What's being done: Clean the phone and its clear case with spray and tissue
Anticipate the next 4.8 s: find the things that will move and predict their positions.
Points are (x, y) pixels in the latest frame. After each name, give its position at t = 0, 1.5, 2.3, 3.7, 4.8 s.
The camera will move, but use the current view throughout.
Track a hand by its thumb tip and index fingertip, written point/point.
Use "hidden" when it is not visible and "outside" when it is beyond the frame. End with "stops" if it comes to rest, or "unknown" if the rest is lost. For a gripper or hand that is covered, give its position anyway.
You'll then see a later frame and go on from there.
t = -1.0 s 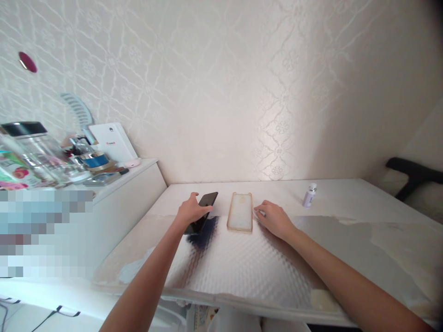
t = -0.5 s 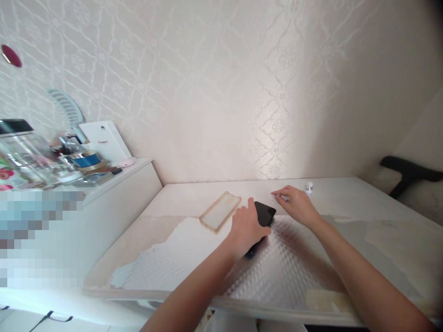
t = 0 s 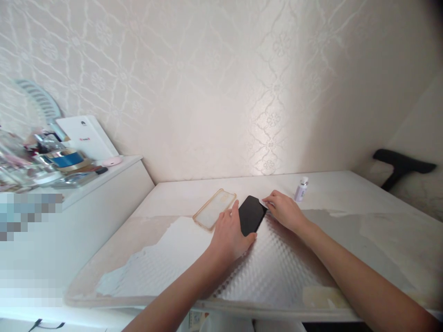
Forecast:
folded white tissue: (264, 203) (258, 195) (262, 205) (236, 216) (248, 225)
left hand: (254, 235)/(238, 203) (245, 241)/(226, 205) (244, 240)/(227, 207) (228, 218)/(235, 220) (230, 221)/(239, 222)
right hand: (267, 203)/(262, 203) (259, 194)/(257, 196) (265, 206)/(261, 208) (239, 217)/(233, 217) (255, 235)/(244, 229)

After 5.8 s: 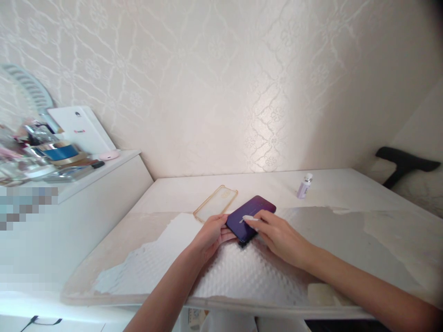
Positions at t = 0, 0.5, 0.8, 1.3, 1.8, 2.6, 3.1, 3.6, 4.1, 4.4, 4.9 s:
purple smartphone with black screen: (251, 217) (250, 217) (250, 217) (251, 218) (251, 217) (254, 198) (239, 196) (236, 196) (228, 192) (222, 190) (243, 202)
folded white tissue: (249, 219) (245, 221) (262, 201) (253, 217) (267, 202) (269, 184) (254, 196) (242, 202) (256, 193) (259, 197) hidden
left hand: (233, 217)/(240, 218) (233, 218)/(240, 218) (232, 219)/(240, 218) (232, 220)/(240, 219) (254, 219)/(240, 211) (256, 212)/(245, 208) (236, 185)/(248, 192) (231, 187)/(243, 192) (221, 185)/(234, 183) (216, 182)/(232, 184) (236, 192)/(245, 203)
right hand: (259, 228)/(244, 223) (259, 233)/(241, 226) (273, 214)/(258, 209) (266, 230)/(251, 223) (278, 208)/(263, 206) (274, 187)/(264, 181) (265, 209)/(253, 199) (251, 216)/(243, 206) (265, 205)/(255, 196) (265, 201)/(257, 197) (256, 198)/(246, 194)

